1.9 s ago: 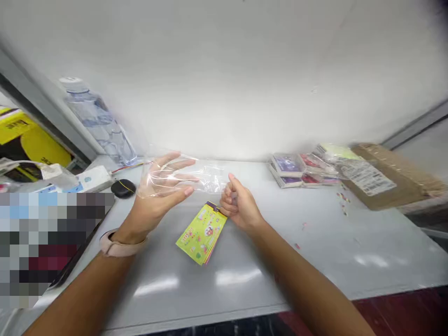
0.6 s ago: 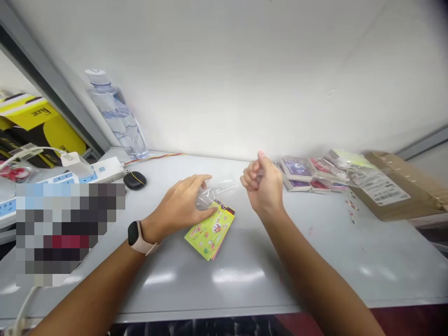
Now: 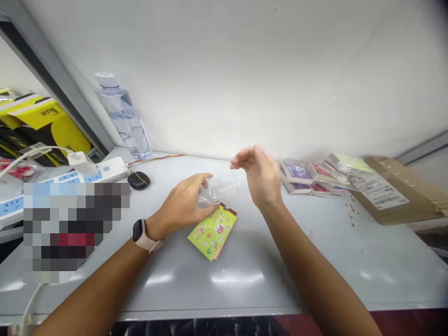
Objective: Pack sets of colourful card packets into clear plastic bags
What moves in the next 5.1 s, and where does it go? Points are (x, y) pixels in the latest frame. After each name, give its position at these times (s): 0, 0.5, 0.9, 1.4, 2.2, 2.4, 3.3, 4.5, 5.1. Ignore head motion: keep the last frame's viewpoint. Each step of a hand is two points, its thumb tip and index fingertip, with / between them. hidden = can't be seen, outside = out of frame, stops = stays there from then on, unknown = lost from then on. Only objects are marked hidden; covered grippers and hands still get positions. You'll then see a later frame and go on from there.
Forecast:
clear plastic bag: (216, 189) (205, 178) (207, 179) (206, 183) (207, 188) (207, 184) (204, 184) (209, 186) (206, 181)
green card packet: (212, 231) (211, 231) (221, 222) (234, 175) (208, 190) (203, 184) (202, 184) (204, 186) (201, 183)
yellow card packet: hidden hidden (213, 231) (213, 231) (213, 231) (213, 231) (235, 181) hidden hidden
pink card packet: hidden hidden hidden hidden hidden hidden (213, 234) (213, 234) (217, 225)
left hand: (217, 204)/(213, 178) (208, 189)/(197, 161) (207, 192)/(201, 166) (208, 194)/(201, 167) (211, 194)/(206, 179) (201, 190)/(199, 173) (198, 191)/(198, 177) (204, 190)/(201, 178) (197, 189)/(196, 176)
right hand: (256, 140)/(239, 158) (221, 224)/(236, 219) (233, 211)/(242, 214) (250, 174)/(257, 178) (228, 192)/(221, 190) (227, 194)/(232, 193) (250, 181)/(257, 183) (233, 188)/(233, 186) (224, 212)/(229, 213)

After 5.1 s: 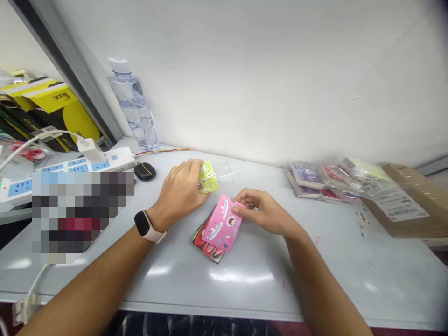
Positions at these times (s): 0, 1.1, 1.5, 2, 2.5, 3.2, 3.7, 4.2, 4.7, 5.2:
clear plastic bag: (213, 176) (216, 186) (212, 176) (212, 176) (212, 180) (217, 187) (211, 175) (212, 175) (212, 178) (212, 181)
green card packet: (208, 178) (214, 187) (208, 178) (208, 178) (210, 180) (216, 188) (205, 177) (205, 178) (208, 180) (209, 183)
pink card packet: (223, 222) (227, 185) hidden hidden hidden hidden hidden hidden hidden hidden
red card packet: (208, 245) (208, 245) (208, 245) (224, 222) (240, 178) (232, 186) (213, 173) (213, 174) hidden hidden
purple space card packet: hidden hidden hidden (227, 231) (227, 231) (227, 231) (227, 231) (233, 226) (238, 173) (231, 178)
left hand: (204, 184)/(204, 171) (218, 193)/(215, 177) (204, 184)/(204, 169) (205, 185)/(205, 170) (209, 187)/(207, 171) (218, 195)/(219, 177) (207, 182)/(205, 164) (204, 184)/(207, 165) (208, 186)/(209, 168) (210, 188)/(212, 168)
right hand: (231, 210)/(236, 211) (233, 188)/(231, 186) (229, 200)/(238, 202) (231, 210)/(237, 210) (253, 180)/(263, 181) (236, 189)/(242, 192) (229, 203)/(232, 198) (234, 206)/(239, 205) (254, 178)/(264, 181) (241, 188)/(246, 185)

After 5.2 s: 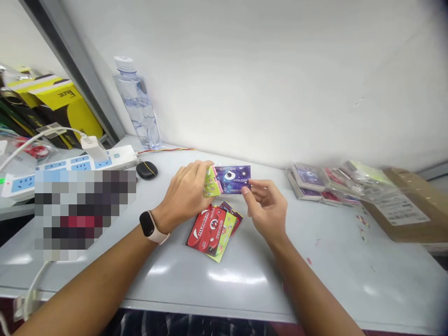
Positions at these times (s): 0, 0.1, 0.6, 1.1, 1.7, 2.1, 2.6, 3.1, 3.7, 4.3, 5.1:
green card packet: (210, 183) (210, 185) (213, 189) (214, 192) (205, 179) (205, 179) (205, 179) (206, 180) (209, 183) (215, 190) (205, 181)
purple space card packet: (232, 178) (225, 181) (224, 184) hidden hidden hidden hidden hidden hidden hidden hidden
red card packet: (207, 230) (207, 230) (207, 230) (207, 230) (206, 228) (206, 228) (209, 226) (241, 177) (235, 181) (223, 187) (212, 177)
green card packet: (224, 238) (224, 238) (224, 238) (224, 238) (224, 238) (224, 238) (224, 238) (224, 238) (224, 238) (224, 238) (212, 236)
left hand: (211, 188)/(213, 168) (212, 189)/(215, 170) (219, 195)/(219, 173) (214, 194)/(221, 176) (204, 183)/(207, 164) (203, 183)/(207, 163) (203, 184)/(207, 163) (206, 184)/(208, 164) (212, 186)/(213, 165) (220, 194)/(222, 174) (204, 183)/(207, 167)
right hand: (242, 188)/(246, 186) (237, 193)/(235, 187) (232, 196)/(228, 190) (228, 200)/(216, 194) (216, 225)/(223, 212) (220, 218)/(225, 211) (220, 218)/(226, 211) (254, 180)/(265, 184) (243, 186)/(252, 186) (232, 196)/(224, 190) (215, 235)/(218, 216)

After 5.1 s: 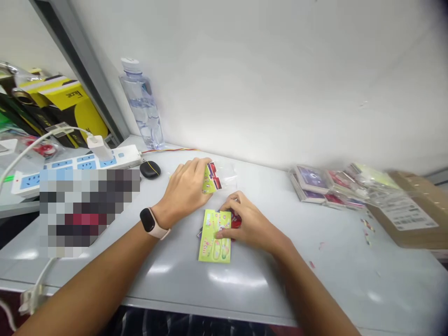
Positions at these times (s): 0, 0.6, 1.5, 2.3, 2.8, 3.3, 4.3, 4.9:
green card packet: (215, 236) (255, 174) hidden hidden hidden hidden hidden hidden
red and blue card packet: (235, 221) (235, 221) (235, 221) (222, 220) (223, 216) (252, 171) hidden hidden
purple space card packet: hidden hidden hidden hidden (223, 222) (223, 222) (223, 222) (232, 226)
left hand: (207, 184)/(211, 168) (214, 185)/(211, 166) (219, 192)/(220, 171) (208, 184)/(211, 168) stops
right hand: (218, 235)/(221, 217) (269, 179)/(276, 183) (248, 190)/(240, 192) (226, 216)/(235, 207) (228, 214)/(238, 202) (267, 179)/(277, 182) (230, 202)/(238, 199) (234, 211)/(240, 206)

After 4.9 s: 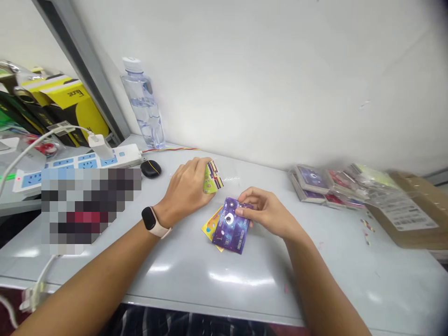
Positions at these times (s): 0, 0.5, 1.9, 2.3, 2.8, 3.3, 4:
clear plastic bag: (216, 177) (216, 181) (216, 178) (216, 177) (217, 179) (220, 185) (222, 187)
green card packet: (209, 180) (212, 185) (209, 182) (210, 181) (211, 183) (216, 189) (218, 192)
purple space card packet: (232, 225) (250, 180) hidden hidden hidden hidden hidden
yellow card packet: (212, 228) (212, 228) (222, 228) (228, 216) (248, 175) (241, 182) hidden
left hand: (209, 185)/(212, 166) (212, 188)/(216, 169) (210, 186)/(213, 166) (212, 186)/(213, 166) (212, 187)/(215, 166) (217, 192)/(222, 170) (221, 192)/(226, 173)
right hand: (234, 210)/(240, 206) (263, 180)/(273, 177) (227, 227)/(237, 217) (238, 208)/(240, 197) (259, 186)/(266, 183) (249, 191)/(254, 178) (234, 201)/(224, 193)

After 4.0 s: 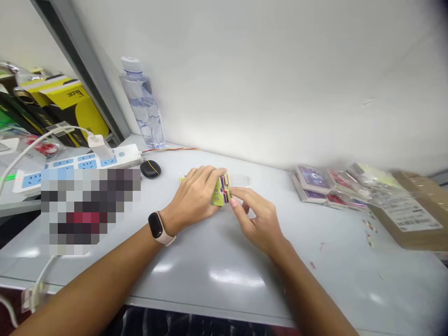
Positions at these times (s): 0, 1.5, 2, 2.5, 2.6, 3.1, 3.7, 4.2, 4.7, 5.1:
clear plastic bag: (221, 188) (223, 188) (225, 188) (230, 188) (231, 192) (232, 193) (228, 200) (226, 201) (225, 200) (223, 203)
green card packet: (218, 192) (217, 191) (217, 194) (226, 195) (228, 198) (231, 198) (227, 203) (224, 204) stops
left hand: (221, 192)/(226, 173) (232, 203)/(224, 172) (228, 206)/(226, 174) (235, 204)/(230, 165) (232, 197)/(232, 169) (235, 192)/(233, 174) (229, 183)/(231, 178) (226, 186)/(225, 194) (230, 190)/(212, 189) (231, 190)/(222, 165)
right hand: (234, 202)/(223, 193) (232, 210)/(231, 185) (227, 211)/(220, 196) (256, 195)/(270, 178) (256, 192)/(269, 170) (262, 184)/(253, 180) (256, 187)/(249, 184) (258, 194)/(242, 197) (241, 193)/(248, 180) (237, 194)/(234, 191)

